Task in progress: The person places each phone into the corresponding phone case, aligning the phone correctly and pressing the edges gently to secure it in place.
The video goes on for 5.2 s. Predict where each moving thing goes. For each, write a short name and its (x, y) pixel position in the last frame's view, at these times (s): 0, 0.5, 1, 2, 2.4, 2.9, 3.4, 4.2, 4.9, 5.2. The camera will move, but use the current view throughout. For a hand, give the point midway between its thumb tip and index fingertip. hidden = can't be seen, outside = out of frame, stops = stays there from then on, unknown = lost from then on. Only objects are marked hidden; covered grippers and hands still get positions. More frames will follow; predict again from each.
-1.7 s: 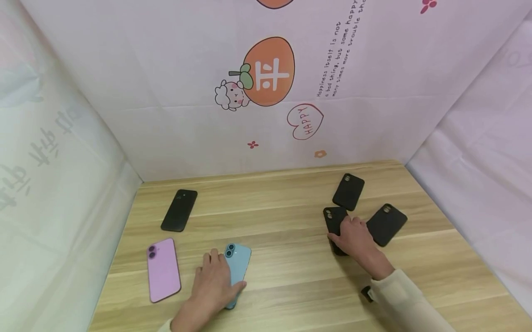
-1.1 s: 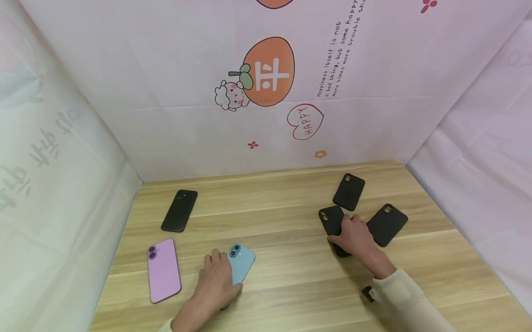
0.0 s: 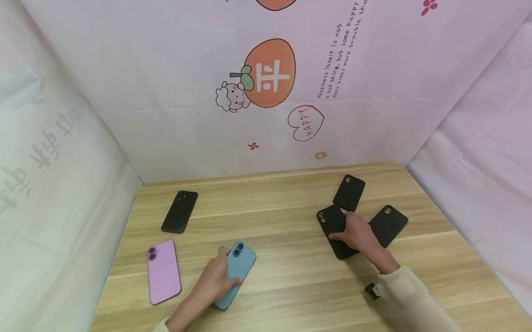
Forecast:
light blue phone: (235, 274) (233, 271) (235, 263) (244, 256) (249, 255) (250, 254) (255, 256) stops
black phone case: (338, 231) (337, 232) (333, 231) (306, 226) (290, 231) (275, 236) (261, 241) (256, 246) stops
left hand: (241, 266) (239, 258) (244, 251) (253, 244) (256, 242) (260, 238) stops
right hand: (344, 224) (342, 226) (338, 231) (308, 223) (294, 228) (277, 232) (267, 238) (260, 242) (269, 236) (270, 233)

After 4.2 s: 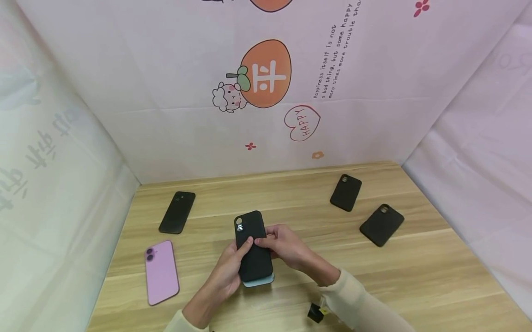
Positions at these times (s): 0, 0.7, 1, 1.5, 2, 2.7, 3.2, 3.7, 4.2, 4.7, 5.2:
black phone case: (254, 245) (252, 247) (252, 248) (256, 251) (257, 254) (257, 256) (257, 257) stops
left hand: (259, 236) (258, 237) (258, 237) (263, 239) (266, 241) (267, 243) (267, 244) (269, 245) stops
right hand: (257, 242) (266, 235) (267, 232) (266, 220) (264, 223) (266, 226) (267, 226) (268, 228) (268, 229) (271, 230) (272, 231)

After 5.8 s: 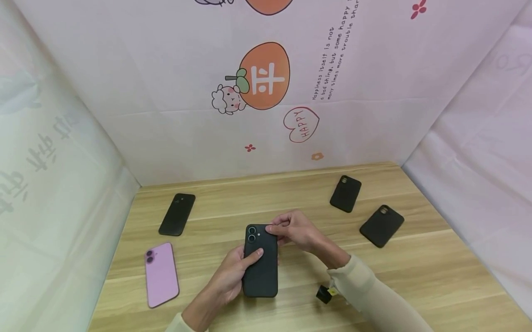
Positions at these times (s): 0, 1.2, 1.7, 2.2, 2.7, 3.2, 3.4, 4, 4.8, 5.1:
light blue phone: (261, 260) (259, 255) (255, 250) (254, 247) (256, 248) (260, 253) (262, 257) (262, 254) (253, 243) (252, 242)
black phone case: (261, 260) (259, 255) (255, 250) (254, 247) (256, 248) (260, 253) (262, 257) (262, 254) (253, 243) (252, 242)
left hand: (269, 245) (258, 241) (254, 237) (253, 234) (254, 235) (259, 243) (261, 246) (260, 243) (250, 234) (249, 234)
right hand: (271, 231) (272, 234) (271, 241) (270, 249) (273, 253) (277, 257) (281, 259) (279, 254) (278, 247) (278, 247)

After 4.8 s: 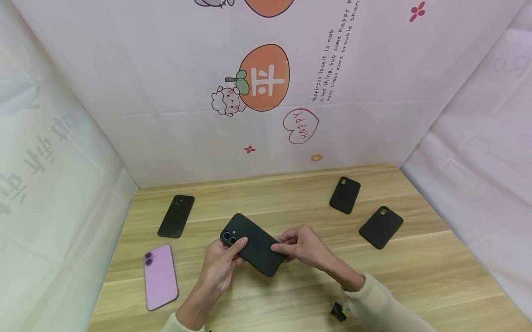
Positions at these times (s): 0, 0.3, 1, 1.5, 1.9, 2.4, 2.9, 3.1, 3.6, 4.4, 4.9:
light blue phone: (253, 244) (252, 244) (255, 245) (257, 247) (260, 249) (263, 251) (261, 245) (261, 243) (257, 238) stops
black phone case: (253, 244) (252, 244) (255, 245) (257, 247) (260, 249) (263, 251) (261, 245) (261, 243) (257, 238) stops
left hand: (250, 235) (249, 235) (252, 239) (254, 241) (256, 244) (259, 247) (256, 241) (255, 240) (251, 236) stops
right hand: (278, 249) (278, 249) (283, 246) (284, 245) (286, 247) (289, 245) (288, 237) (286, 237) (281, 246) stops

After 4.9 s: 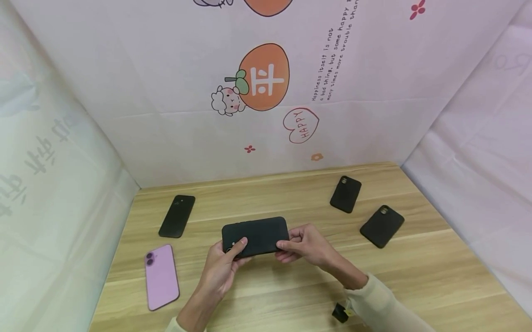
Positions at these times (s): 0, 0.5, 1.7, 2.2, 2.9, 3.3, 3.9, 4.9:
light blue phone: (255, 237) (254, 238) (255, 237) (256, 241) (264, 250) (262, 239) (272, 255) (284, 265)
black phone case: (255, 237) (254, 238) (255, 237) (256, 241) (264, 250) (262, 239) (272, 255) (284, 265)
left hand: (249, 235) (249, 235) (250, 235) (251, 237) (260, 244) (252, 236) (265, 242) (284, 251)
right hand: (282, 247) (282, 248) (285, 251) (283, 249) (285, 243) (284, 240) (284, 249) (300, 265)

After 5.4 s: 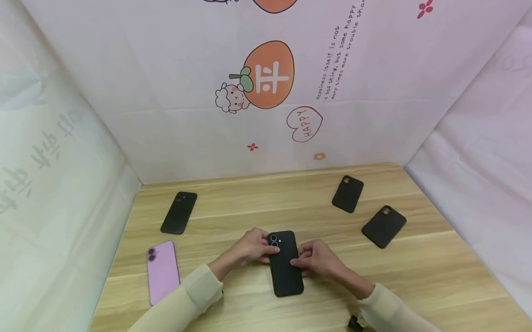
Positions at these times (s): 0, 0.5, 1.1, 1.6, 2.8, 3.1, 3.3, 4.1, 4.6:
left hand: (284, 250) (281, 252) (279, 249) (280, 246) (207, 229) (177, 240) (164, 251) (170, 260) (169, 262)
right hand: (298, 263) (298, 259) (297, 259) (298, 259) (363, 231) (385, 234) stops

